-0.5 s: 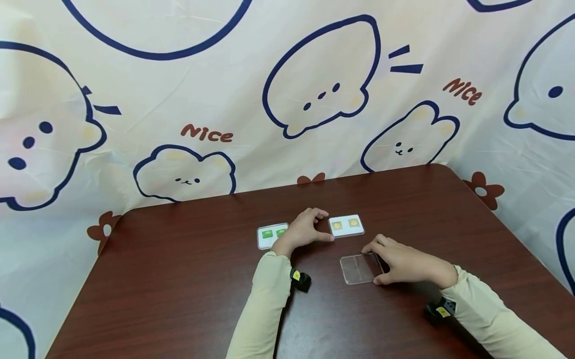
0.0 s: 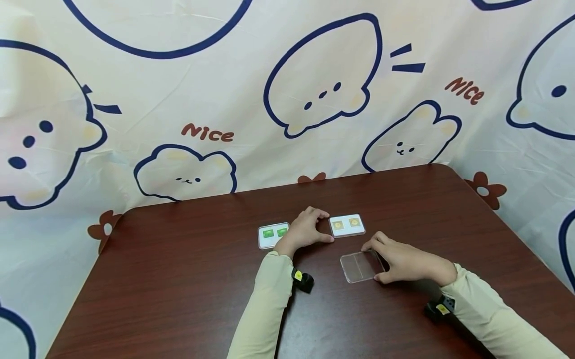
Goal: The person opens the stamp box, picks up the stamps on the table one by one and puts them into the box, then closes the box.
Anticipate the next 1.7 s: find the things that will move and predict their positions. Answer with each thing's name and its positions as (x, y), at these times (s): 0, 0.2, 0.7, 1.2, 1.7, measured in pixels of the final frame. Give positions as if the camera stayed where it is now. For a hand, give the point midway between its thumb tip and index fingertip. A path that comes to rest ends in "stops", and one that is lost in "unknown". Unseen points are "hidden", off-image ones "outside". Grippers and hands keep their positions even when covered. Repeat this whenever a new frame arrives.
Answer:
clear plastic box lid: (361, 266) (361, 260) (354, 240) (349, 227) (348, 225)
right hand: (363, 264) (363, 258) (356, 237) (350, 226) (348, 223)

